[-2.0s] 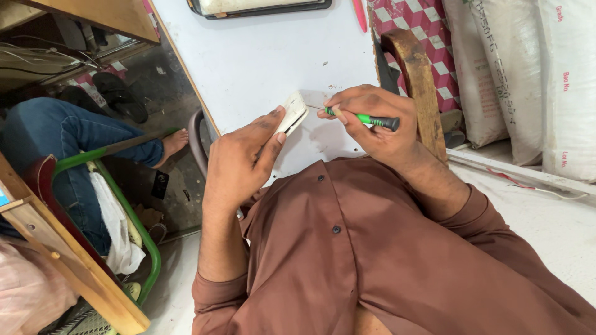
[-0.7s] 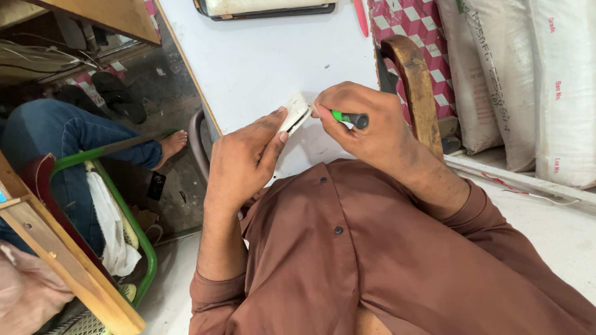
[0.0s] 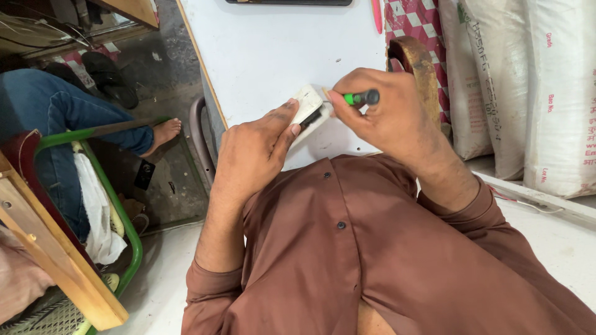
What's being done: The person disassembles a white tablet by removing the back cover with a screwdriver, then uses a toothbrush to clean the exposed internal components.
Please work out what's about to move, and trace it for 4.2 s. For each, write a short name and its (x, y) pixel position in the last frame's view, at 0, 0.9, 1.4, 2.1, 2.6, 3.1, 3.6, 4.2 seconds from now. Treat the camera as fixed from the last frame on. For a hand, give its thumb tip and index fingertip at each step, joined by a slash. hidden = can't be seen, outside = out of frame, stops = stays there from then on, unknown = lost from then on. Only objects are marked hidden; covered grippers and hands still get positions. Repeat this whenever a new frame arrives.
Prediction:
green and black screwdriver: (350, 99) (399, 85) (383, 82) (386, 75) (388, 81) (386, 91) (381, 98) (383, 96)
white tablet back cover: (294, 113) (251, 74) (261, 80) (320, 79) (315, 90) (308, 100) (303, 107) (308, 112)
white tablet body with circuit board: (302, 128) (285, 145) stops
left hand: (295, 125)/(296, 104) (220, 68)/(225, 60) (218, 86)/(228, 85) (256, 110)/(255, 102) (258, 89)/(249, 71) (252, 91)/(246, 85) (250, 95)/(241, 91) (248, 96)/(246, 89)
right hand: (330, 99)/(333, 98) (421, 84)/(391, 83) (388, 92)/(372, 74) (361, 87)/(369, 78) (362, 98)/(372, 91) (362, 109)/(371, 104) (359, 115)/(365, 111) (360, 115)/(368, 108)

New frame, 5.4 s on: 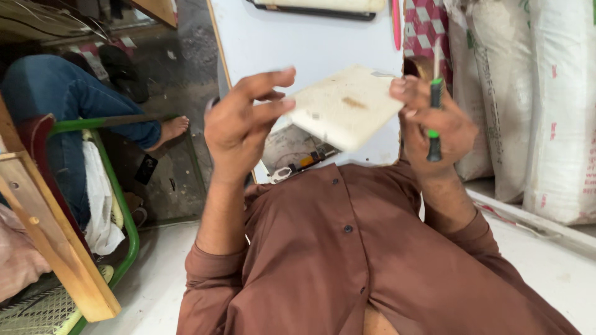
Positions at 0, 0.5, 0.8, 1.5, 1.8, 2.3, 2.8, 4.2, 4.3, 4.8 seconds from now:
green and black screwdriver: (435, 102) (480, 75) (449, 71) (404, 50) (409, 54) (356, 97) (370, 96) (386, 88) (385, 87) (389, 91)
white tablet back cover: (343, 106) (400, 66) (379, 70) (345, 60) (344, 67) (351, 67) stops
white tablet body with circuit board: (300, 147) (300, 147) (316, 132) (306, 130) (294, 127) (278, 127) (298, 115) (349, 103) (342, 106) (328, 113)
left hand: (288, 105)/(289, 94) (288, 146)/(275, 106) (302, 170)/(284, 113) (294, 167)/(278, 113) (290, 165)/(267, 113) (276, 173)/(246, 125) (279, 159)/(267, 122) (276, 137)/(303, 120) (282, 140)/(303, 119) (292, 159)/(286, 116)
right hand: (403, 100)/(412, 108) (444, 76)/(466, 80) (419, 73)/(432, 75) (386, 53)/(385, 46) (388, 64)/(387, 51) (330, 119)/(332, 110) (343, 115)/(351, 99) (360, 104)/(371, 91) (359, 105)/(369, 92) (357, 102)/(366, 87)

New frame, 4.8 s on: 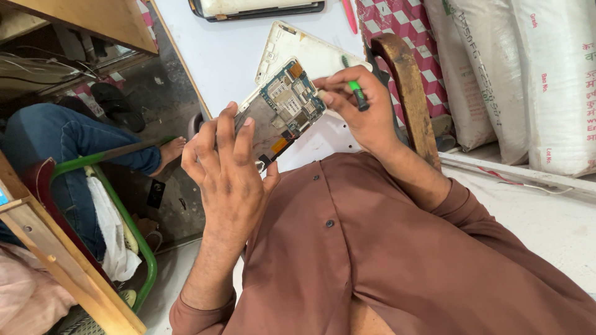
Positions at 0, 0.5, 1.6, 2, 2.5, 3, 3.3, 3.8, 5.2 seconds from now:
green and black screwdriver: (353, 81) (348, 85) (389, 59) (398, 54) (354, 77) (366, 75) (368, 77) (375, 85) hidden
white tablet back cover: (312, 69) (312, 69) (312, 69) (312, 69) (312, 69) (312, 65) (312, 71) (310, 85) outside
white tablet body with circuit board: (276, 114) (275, 113) (277, 114) (245, 119) (249, 115) (256, 120) (255, 127) (250, 137) (261, 117)
left hand: (271, 163)/(249, 123) (272, 166)/(247, 120) (275, 162)/(248, 120) (261, 159)/(207, 122) (271, 145)/(219, 120) (285, 148)/(231, 124) (283, 167)/(234, 136) (259, 190)/(231, 148) (145, 176)/(90, 138)
right hand: (325, 97)/(330, 81) (325, 106)/(330, 107) (357, 81)/(366, 75) (359, 80)/(370, 63) (325, 115)/(333, 88) (320, 119)/(339, 74) (326, 119)/(342, 80) (334, 132)/(354, 85) outside

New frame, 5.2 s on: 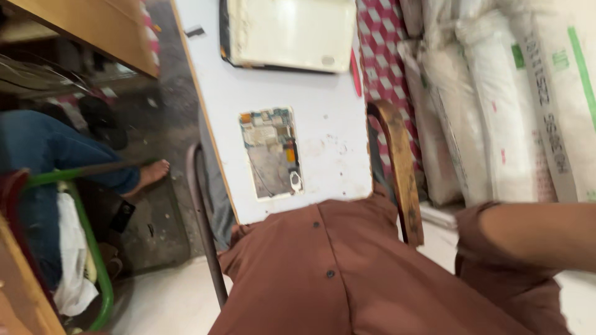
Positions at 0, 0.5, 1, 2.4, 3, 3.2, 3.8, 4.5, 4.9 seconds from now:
green and black screwdriver: hidden hidden hidden (319, 175) (318, 179) (322, 177) (335, 172) (351, 160) (352, 161)
white tablet body with circuit board: (271, 154) (271, 154) (271, 154) (271, 154) (282, 172) (279, 170) (283, 167) (291, 162) (291, 162)
right hand: (595, 118)/(583, 102) (468, 138)/(463, 130) (471, 120)/(467, 107) (306, 208)/(305, 188) (304, 212)/(301, 187) (306, 211)/(304, 185) (318, 199)/(316, 177) (327, 183)/(330, 162) (332, 175)/(331, 163)

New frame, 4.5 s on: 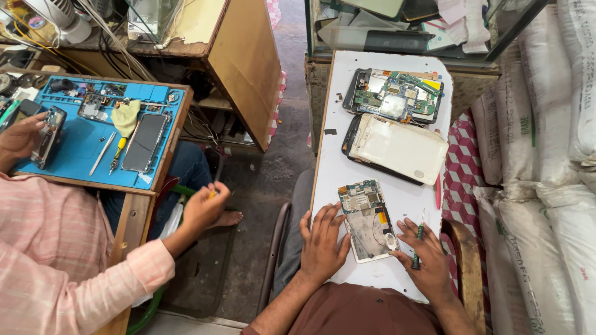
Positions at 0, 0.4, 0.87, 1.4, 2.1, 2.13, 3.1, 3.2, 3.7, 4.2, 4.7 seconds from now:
green and black screwdriver: (419, 239) (420, 240) (421, 239) (410, 243) stops
right hand: (391, 252)/(399, 234) (398, 247)/(400, 236) (401, 244)/(399, 235) (382, 261)/(391, 234) (375, 260)/(385, 235) (376, 260)/(385, 235) (386, 246)/(387, 235) stops

